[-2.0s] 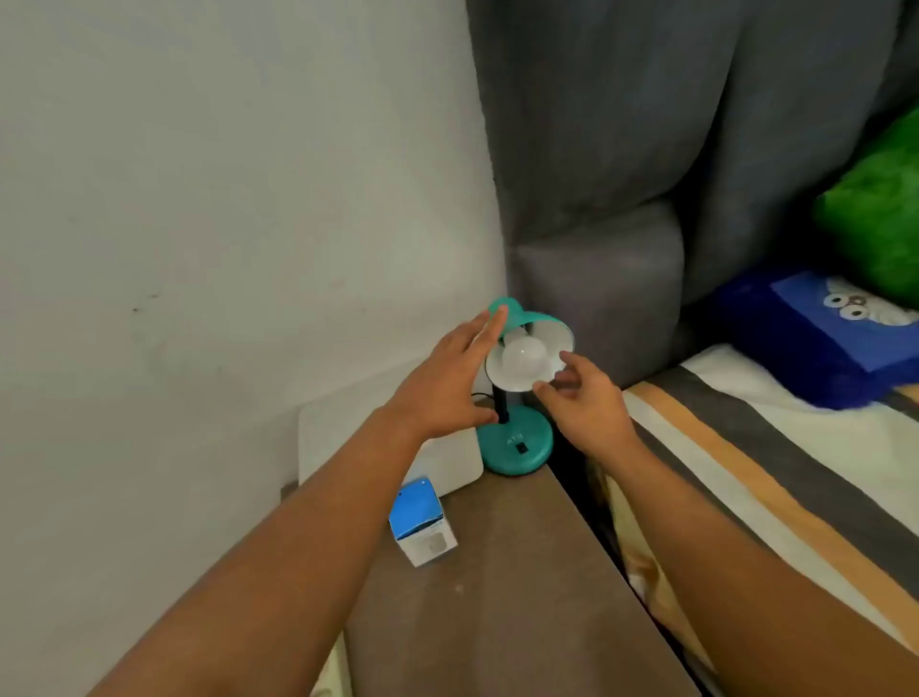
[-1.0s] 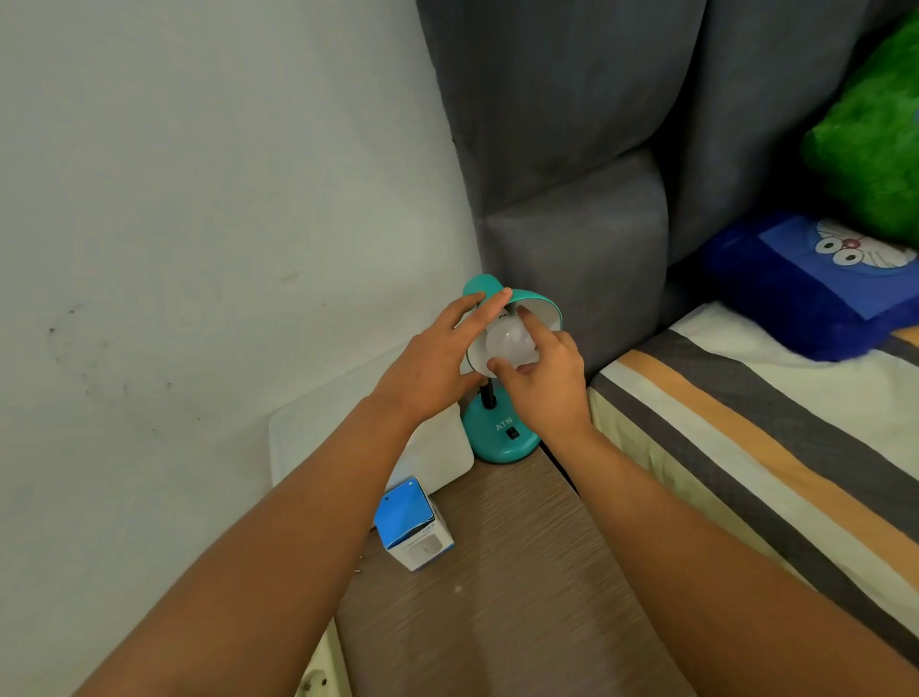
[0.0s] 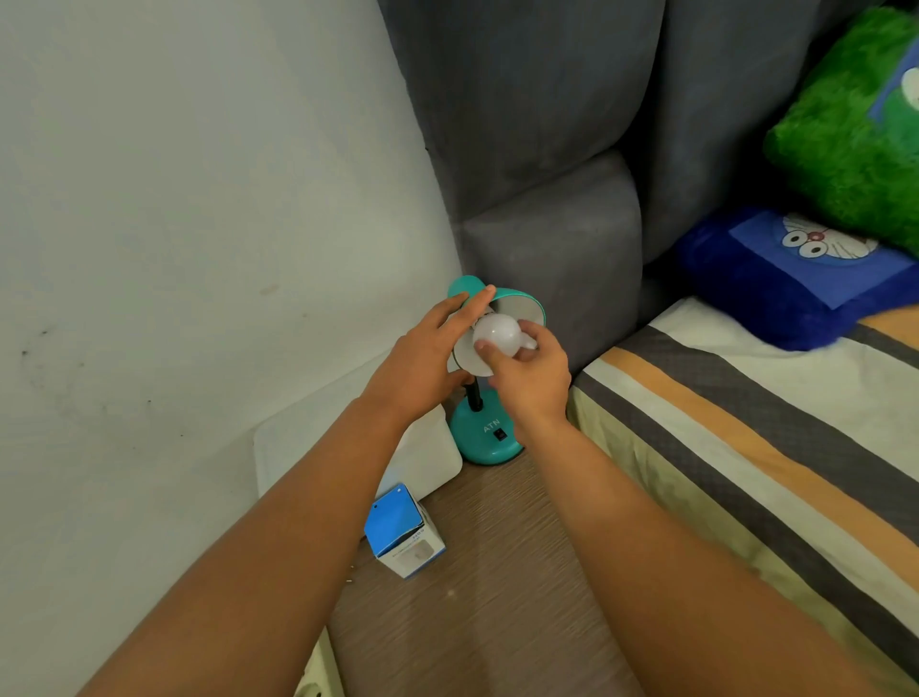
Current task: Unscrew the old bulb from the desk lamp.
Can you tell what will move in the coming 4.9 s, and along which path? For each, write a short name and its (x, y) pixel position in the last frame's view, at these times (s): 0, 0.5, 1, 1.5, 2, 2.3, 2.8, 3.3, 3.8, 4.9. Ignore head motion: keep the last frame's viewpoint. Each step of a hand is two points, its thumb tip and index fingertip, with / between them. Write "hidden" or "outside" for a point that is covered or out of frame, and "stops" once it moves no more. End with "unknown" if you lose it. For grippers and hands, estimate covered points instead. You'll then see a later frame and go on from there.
white light bulb: (497, 335) (496, 333) (492, 340) (497, 337) (506, 328) (498, 333) (500, 330) (495, 330) (491, 335) (519, 356)
right hand: (481, 338)/(516, 323) (498, 323)/(507, 333) (509, 324)/(506, 336) (474, 343)/(514, 330) (491, 327)/(512, 329) (483, 332)/(517, 326) (479, 331)/(516, 312) (467, 336)/(508, 314) (481, 324)/(508, 319) (490, 381)/(528, 337)

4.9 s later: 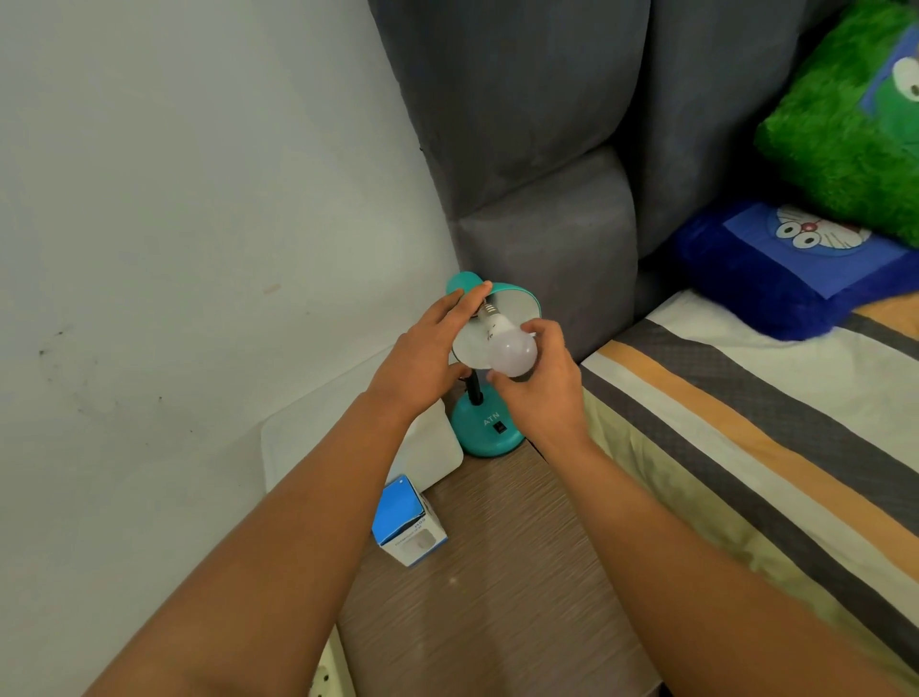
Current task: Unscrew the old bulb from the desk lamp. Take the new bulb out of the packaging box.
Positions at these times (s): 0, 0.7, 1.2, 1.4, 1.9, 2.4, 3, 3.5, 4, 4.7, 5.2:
white light bulb: (510, 346) (533, 437) (517, 478) (510, 480) (508, 485) (475, 514) (482, 508) stops
left hand: (477, 362)/(483, 284) (486, 470)/(453, 410) (522, 551)/(491, 504) (521, 554)/(491, 510) (521, 558)/(492, 514) (436, 589)/(414, 558) (408, 542)/(360, 500) (408, 546)/(350, 499) (405, 542)/(351, 490) (406, 543)/(355, 486) (406, 540)/(357, 485)
right hand: (487, 374)/(523, 330) (514, 464)/(543, 421) (506, 507)/(527, 465) (502, 506)/(518, 467) (499, 514)/(523, 465) (467, 513)/(472, 472) (407, 514)/(401, 484) (383, 476)/(393, 459) (388, 480)/(404, 453) (384, 525)/(408, 480) (382, 512)/(404, 474)

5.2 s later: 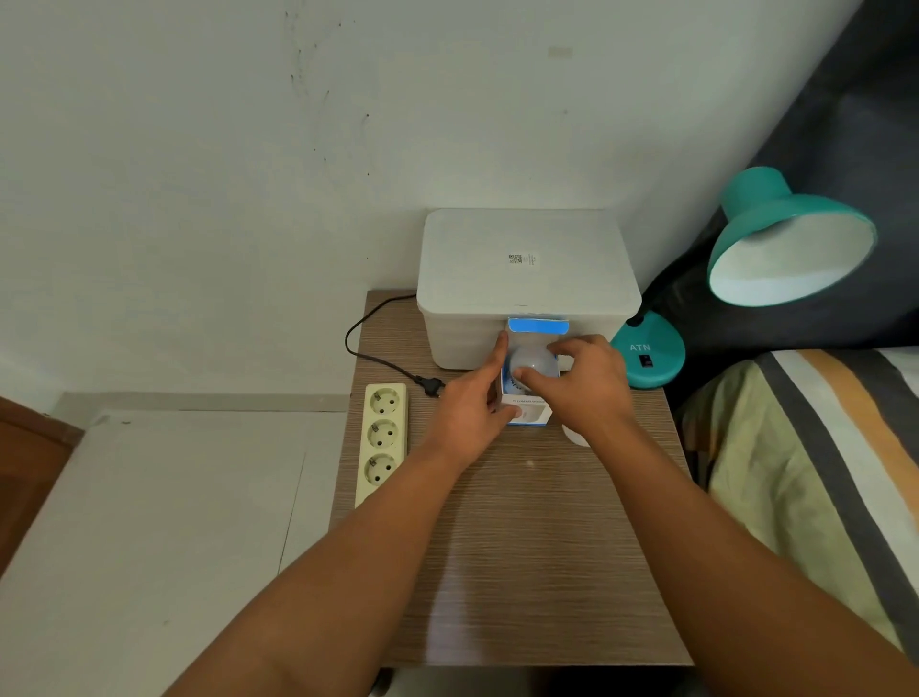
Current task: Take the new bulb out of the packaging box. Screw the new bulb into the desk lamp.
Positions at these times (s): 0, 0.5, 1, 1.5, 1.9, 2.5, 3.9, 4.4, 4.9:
white light bulb: (533, 362) (574, 358) (618, 372) (641, 382) (708, 382) (834, 312) (784, 258) stops
small blue and white bulb box: (528, 391) (529, 388) (530, 387) (530, 385) (533, 390) (555, 394) stops
left hand: (514, 405)/(500, 328) (515, 407)/(500, 328) (513, 409)/(515, 351) (517, 408)/(510, 356) (528, 407)/(513, 352) (713, 315)/(750, 201) (723, 271)/(817, 187) stops
right hand: (518, 369)/(548, 347) (568, 358)/(600, 336) (617, 366)/(644, 353) (649, 377)/(673, 354) (712, 384)/(747, 375) (796, 332)/(876, 307) (798, 246)/(801, 259) (759, 248)/(807, 256) (813, 243)/(802, 239)

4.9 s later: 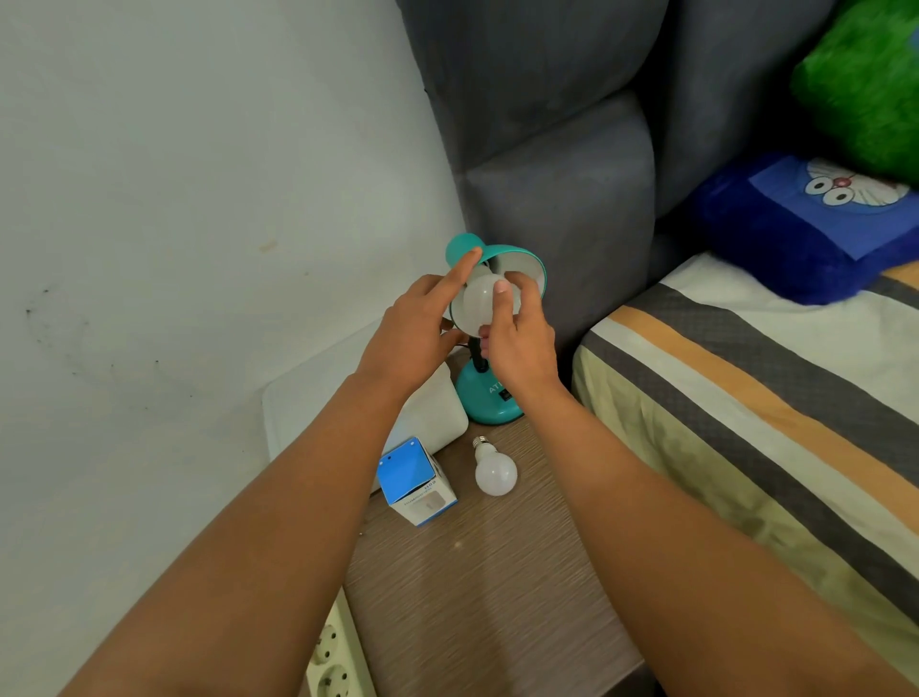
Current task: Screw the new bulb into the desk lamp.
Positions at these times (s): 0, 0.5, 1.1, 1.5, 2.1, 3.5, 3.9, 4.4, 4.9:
left hand: (466, 324)/(470, 247) (466, 325)/(472, 248) (467, 326)/(472, 248) (468, 323)/(471, 247) (464, 323)/(471, 245) (467, 321)/(472, 244) (467, 322)/(471, 244) (436, 357)/(411, 284) (306, 462)/(276, 430)
right hand: (492, 281)/(499, 274) (491, 279)/(490, 315) (499, 276)/(488, 330) (468, 320)/(520, 292) (478, 294)/(511, 268) (479, 281)/(506, 290) (484, 283)/(512, 288) (492, 328)/(507, 316) (416, 411)/(429, 379)

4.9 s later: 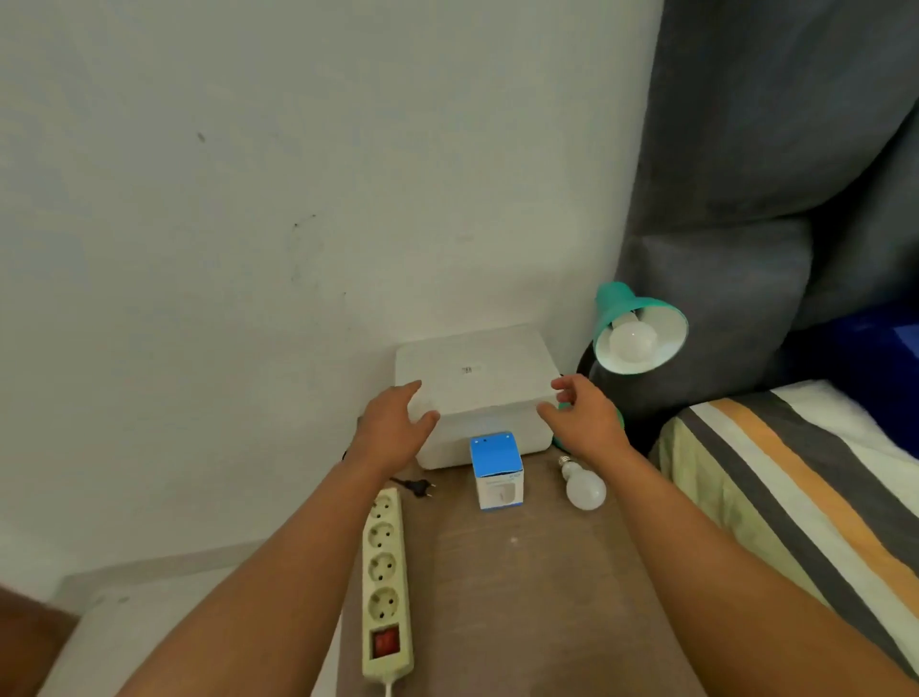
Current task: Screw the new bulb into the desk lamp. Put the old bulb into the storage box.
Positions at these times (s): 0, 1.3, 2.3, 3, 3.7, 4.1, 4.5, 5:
white light bulb: (583, 486) (583, 486) (583, 486) (583, 486) (583, 486) (568, 469) (576, 463) (527, 381)
white storage box lid: (474, 371) (467, 355) (540, 589) (544, 618) stops
left hand: (436, 411)/(416, 378) (436, 410)/(403, 361) (506, 696)/(459, 613) outside/(452, 651) (460, 542)/(423, 544) (440, 420)/(383, 386) (443, 408)/(391, 381) (443, 410)/(392, 382)
right hand: (538, 405)/(553, 386) (514, 395)/(536, 351) (610, 663)/(635, 565) (606, 694)/(635, 605) (564, 537)/(587, 498) (566, 493)/(575, 457) (574, 479)/(587, 449) (523, 394)/(541, 366)

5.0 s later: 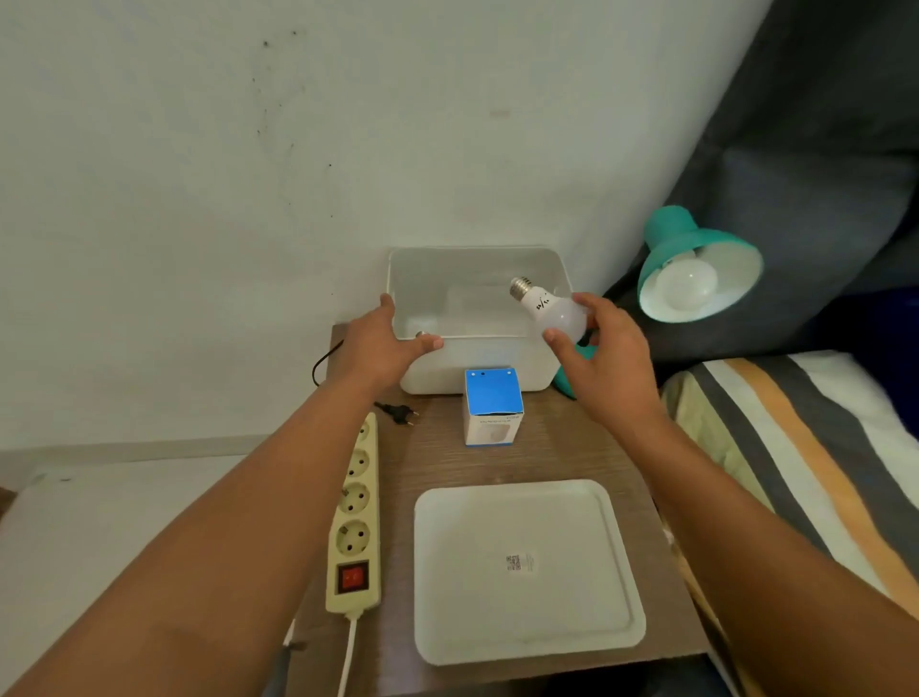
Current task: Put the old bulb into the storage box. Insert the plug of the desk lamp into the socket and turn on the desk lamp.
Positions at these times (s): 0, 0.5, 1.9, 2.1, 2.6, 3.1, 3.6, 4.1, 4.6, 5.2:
white light bulb: (556, 315) (526, 300) (549, 330) (549, 330) (549, 330) hidden hidden hidden hidden hidden
white storage box lid: (524, 568) (524, 568) (525, 565) (523, 576) (533, 505) (486, 341) (483, 283) stops
left hand: (444, 333)/(382, 290) (443, 331)/(382, 288) (472, 676)/(416, 582) (464, 675)/(412, 586) (461, 616)/(410, 517) (415, 424)/(384, 349) (428, 341)/(382, 290) (426, 330)/(384, 292) (428, 328)/(383, 291) (406, 461)/(364, 418)
right hand: (549, 329)/(573, 297) (517, 310)/(542, 291) (594, 657)/(631, 570) (594, 672)/(629, 571) (606, 604)/(655, 496) (549, 412)/(597, 340) (536, 333)/(579, 287) (538, 331)/(577, 293) (539, 331)/(578, 293) (551, 446)/(561, 405)

